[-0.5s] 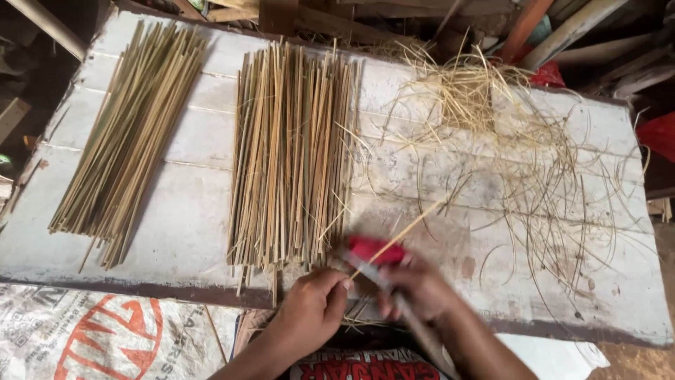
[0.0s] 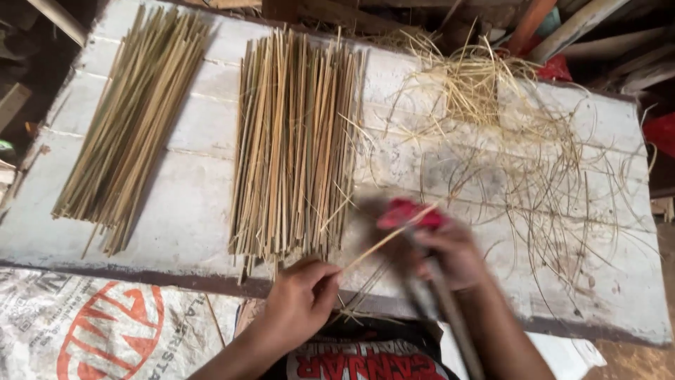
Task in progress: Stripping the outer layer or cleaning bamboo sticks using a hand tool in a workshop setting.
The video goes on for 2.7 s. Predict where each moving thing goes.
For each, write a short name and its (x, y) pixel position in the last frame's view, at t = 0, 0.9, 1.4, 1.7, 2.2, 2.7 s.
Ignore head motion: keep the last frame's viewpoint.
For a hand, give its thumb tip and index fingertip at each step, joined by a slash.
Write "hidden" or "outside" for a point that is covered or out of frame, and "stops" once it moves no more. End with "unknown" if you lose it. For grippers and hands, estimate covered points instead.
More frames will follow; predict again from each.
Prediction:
thin bamboo stick: (380, 244) (380, 242) (383, 243) (363, 254) (360, 247) (303, 275)
long-handled knife: (441, 290) (446, 280) (463, 275) (423, 295) (450, 272) (411, 292)
red cloth: (411, 215) (424, 211) (450, 204) (398, 224) (437, 201) (389, 225)
left hand: (335, 280)/(340, 283) (332, 273)/(335, 273) (322, 277)/(326, 271) (337, 276)/(345, 279) (334, 269)/(335, 272) (328, 257)/(333, 269)
right hand: (417, 241)/(399, 212) (422, 236)/(411, 206) (442, 231)/(429, 193) (400, 248)/(383, 211) (429, 231)/(424, 200) (398, 252)/(396, 233)

